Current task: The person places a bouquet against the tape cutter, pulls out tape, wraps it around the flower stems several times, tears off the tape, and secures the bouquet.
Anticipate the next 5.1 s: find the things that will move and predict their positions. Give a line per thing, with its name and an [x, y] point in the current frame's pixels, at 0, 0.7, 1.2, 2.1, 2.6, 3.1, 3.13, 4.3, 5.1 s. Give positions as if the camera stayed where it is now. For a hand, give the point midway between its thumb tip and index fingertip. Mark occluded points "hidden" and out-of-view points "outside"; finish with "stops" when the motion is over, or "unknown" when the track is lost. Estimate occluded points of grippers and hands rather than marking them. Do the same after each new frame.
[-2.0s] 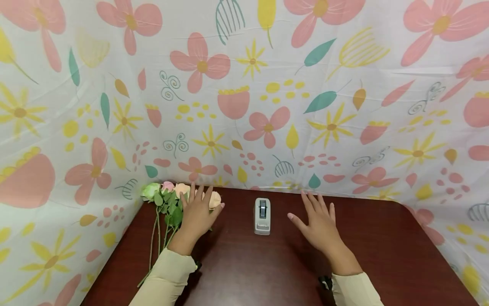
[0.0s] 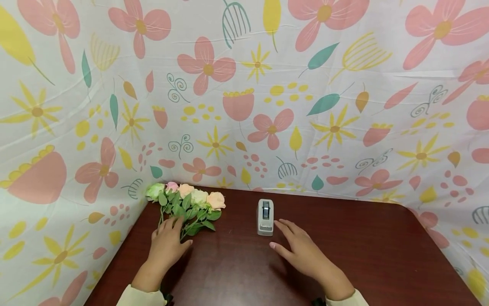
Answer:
bouquet of pastel roses: [180, 214] [180, 214] [180, 214] [180, 214] [181, 214] [181, 215] [181, 215] [182, 212] [181, 204]
left hand: [195, 229] [184, 239] [179, 238] [174, 246] [173, 245] [175, 242] [174, 241] [182, 236] [187, 234]
right hand: [280, 232] [270, 239] [263, 246] [256, 249] [253, 249] [251, 251] [251, 251] [248, 252] [242, 252]

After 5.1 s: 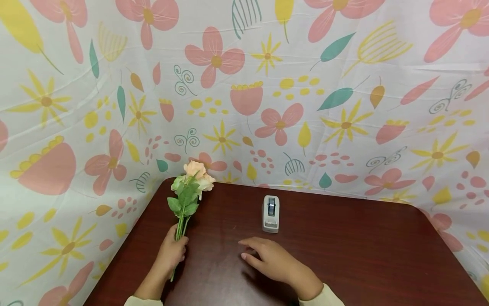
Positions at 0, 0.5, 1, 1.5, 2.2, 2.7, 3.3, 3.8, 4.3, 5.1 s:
bouquet of pastel roses: [187, 200] [194, 200] [198, 198] [202, 194] [208, 191] [209, 188] [208, 188] [211, 189] [208, 194] [205, 196]
left hand: [192, 229] [203, 231] [212, 233] [221, 231] [230, 227] [238, 223] [248, 221] [251, 222] [252, 220] [251, 214]
right hand: [247, 249] [240, 254] [228, 264] [224, 269] [230, 262] [234, 253] [244, 243] [248, 242] [248, 244] [255, 244]

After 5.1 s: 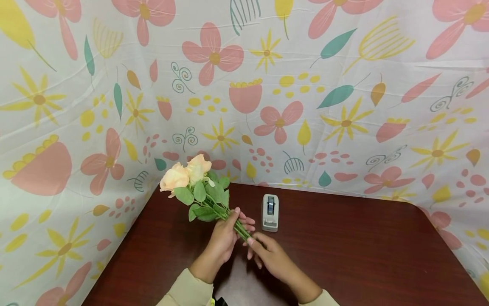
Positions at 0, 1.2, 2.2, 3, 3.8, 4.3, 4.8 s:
bouquet of pastel roses: [204, 196] [207, 196] [206, 201] [206, 205] [207, 207] [212, 209] [216, 215]
left hand: [250, 213] [258, 209] [261, 212] [265, 215] [267, 216] [268, 253] [272, 226]
right hand: [255, 243] [277, 220] [269, 223] [261, 236] [263, 233] [270, 238] [276, 241]

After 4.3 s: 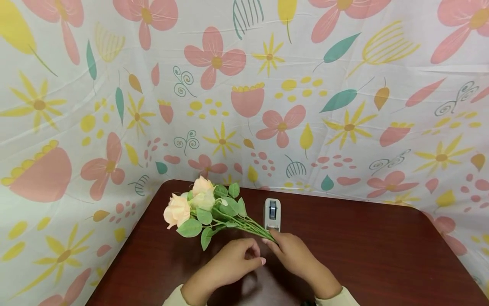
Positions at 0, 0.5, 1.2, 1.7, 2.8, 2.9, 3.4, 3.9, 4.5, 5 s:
bouquet of pastel roses: [214, 213] [218, 219] [219, 229] [221, 231] [224, 228] stops
left hand: [271, 259] [274, 231] [265, 239] [267, 241] [269, 236] stops
right hand: [273, 243] [279, 246] [283, 247] [284, 244] [283, 227] stops

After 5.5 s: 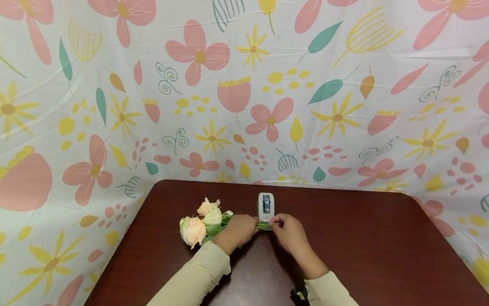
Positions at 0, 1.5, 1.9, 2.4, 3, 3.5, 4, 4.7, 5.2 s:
left hand: [264, 229] [264, 227] [266, 224] [267, 224] [272, 222] stops

